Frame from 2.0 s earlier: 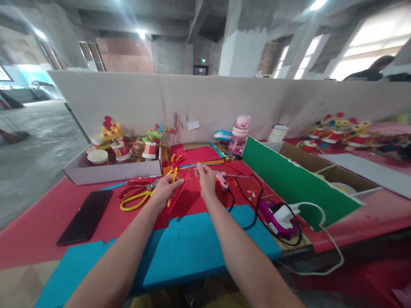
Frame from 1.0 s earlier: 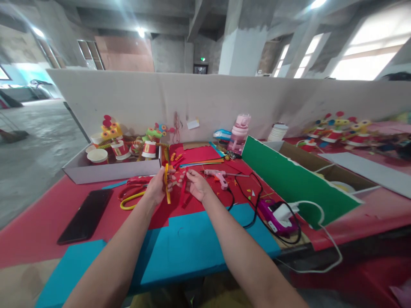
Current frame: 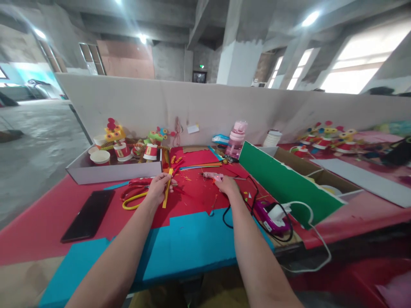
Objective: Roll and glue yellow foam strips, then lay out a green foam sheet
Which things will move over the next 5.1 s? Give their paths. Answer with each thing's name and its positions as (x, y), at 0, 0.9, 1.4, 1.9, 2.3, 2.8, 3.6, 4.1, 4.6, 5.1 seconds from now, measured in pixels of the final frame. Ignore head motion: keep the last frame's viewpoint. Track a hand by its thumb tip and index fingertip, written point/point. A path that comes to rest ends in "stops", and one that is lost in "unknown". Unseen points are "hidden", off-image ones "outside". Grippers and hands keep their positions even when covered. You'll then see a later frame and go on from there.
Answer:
pink hot glue gun: (214, 173) (208, 164) (197, 167) (193, 171) (191, 172) (192, 172) (191, 173) (192, 172) (192, 172) (197, 169)

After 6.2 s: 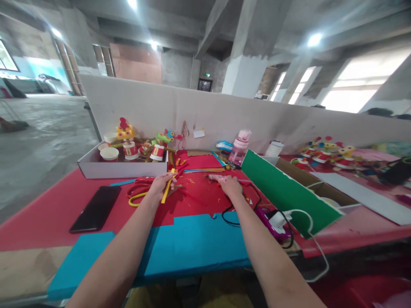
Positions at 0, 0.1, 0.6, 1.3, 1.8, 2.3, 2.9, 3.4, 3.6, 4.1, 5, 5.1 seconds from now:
yellow foam strip: (168, 187) (168, 187) (168, 188) (174, 186) (179, 189) (161, 178) (177, 188) (178, 192) (179, 194) stops
red foam strip: (193, 197) (193, 197) (194, 191) (196, 183) (199, 199) hidden hidden hidden hidden hidden hidden hidden
pink hot glue gun: (214, 177) (214, 178) (223, 181) stops
left hand: (173, 174)/(176, 174) (173, 174)/(176, 174) (175, 174)/(176, 175) (182, 174)/(181, 173) (189, 177)/(185, 178) (167, 165)/(163, 167) (186, 174)/(182, 177) (188, 175)/(184, 178) (191, 177)/(187, 180) (191, 178)/(189, 179) stops

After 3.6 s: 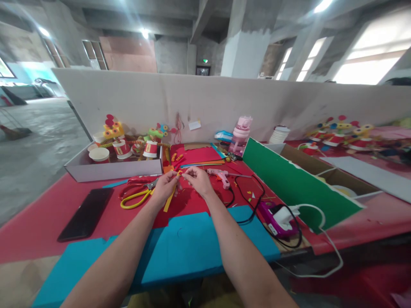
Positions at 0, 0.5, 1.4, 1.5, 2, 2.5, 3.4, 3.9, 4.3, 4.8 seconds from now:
yellow foam strip: (171, 193) (172, 194) (172, 195) (172, 195) (172, 195) (172, 195) (182, 202) (181, 170) (199, 175) (194, 170)
red foam strip: hidden hidden hidden hidden hidden hidden hidden (171, 148) (181, 155) (169, 158)
left hand: (183, 174)/(181, 177) (184, 175)/(183, 177) (184, 176)/(185, 175) (184, 176)/(185, 175) (184, 176)/(185, 175) (184, 176)/(185, 175) (180, 183)/(180, 183) (164, 167)/(164, 169) (178, 173)/(176, 174) (177, 174)/(174, 176)
right hand: (182, 174)/(185, 176) (183, 174)/(187, 177) (183, 173)/(188, 177) (183, 173)/(188, 177) (183, 173)/(188, 177) (184, 173)/(183, 173) (180, 180)/(180, 180) (184, 172)/(185, 171) (182, 171)/(180, 171) (176, 176)/(176, 178)

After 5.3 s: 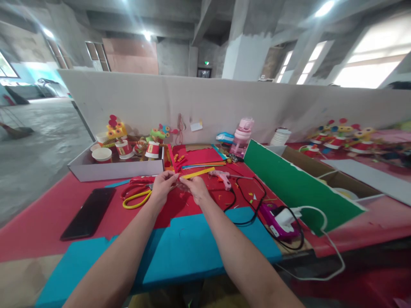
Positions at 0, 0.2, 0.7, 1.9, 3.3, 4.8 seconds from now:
yellow foam strip: (197, 173) (197, 173) (201, 173) (177, 179) (165, 173) (173, 160)
red foam strip: (172, 159) (172, 159) (180, 159) (180, 156) (190, 157) (195, 168)

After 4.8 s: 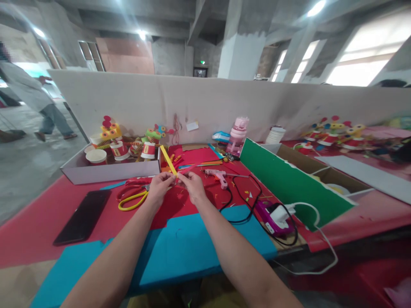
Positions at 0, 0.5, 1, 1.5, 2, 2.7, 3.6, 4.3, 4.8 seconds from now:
yellow foam strip: (168, 160) (167, 161) (169, 160) (171, 160) (173, 159) (180, 159) (182, 160) (183, 161) (189, 160)
red foam strip: (191, 168) (191, 168) (191, 169) (190, 172) (181, 179) (157, 173) (158, 173) (158, 173) (164, 169)
left hand: (178, 176)/(175, 179) (174, 177)/(171, 179) (177, 178)/(175, 180) (177, 177)/(174, 179) (178, 177)/(175, 179) (178, 176)/(176, 176) (178, 177)/(176, 180) (174, 174)/(172, 176) (152, 166)/(150, 169)
right hand: (179, 174)/(180, 176) (208, 161)/(207, 163) (176, 176)/(177, 178) (179, 175)/(181, 176) (179, 176)/(179, 175) (178, 176)/(180, 176) (178, 175)/(179, 176) (177, 175)/(179, 175) (182, 173)/(185, 173)

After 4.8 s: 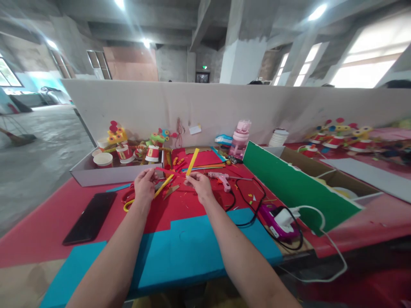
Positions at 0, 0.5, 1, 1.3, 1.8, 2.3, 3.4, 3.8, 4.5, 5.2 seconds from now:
yellow foam strip: (192, 163) (193, 171) (198, 179) (197, 179) (198, 177) (197, 176) (199, 176) (195, 174) (197, 174) (174, 186)
red foam strip: (168, 172) (166, 169) (180, 163) (176, 163) (178, 163) (176, 163) (178, 162) (172, 162) (176, 164) (178, 164)
left hand: (157, 169)/(154, 171) (182, 178)/(179, 181) (180, 177)/(179, 179) (179, 178)/(177, 179) (180, 178)/(178, 180) (181, 178)/(180, 181) (185, 177)/(182, 182) (180, 177)/(178, 181) (182, 177)/(181, 179) (183, 179)/(182, 181)
right hand: (186, 176)/(188, 176) (180, 181)/(183, 181) (180, 180)/(183, 179) (179, 182)/(182, 180) (181, 178)/(182, 179) (181, 179)/(181, 179) (184, 177)/(183, 178) (188, 173)/(188, 180) (185, 177)/(185, 179) (184, 177)/(183, 178)

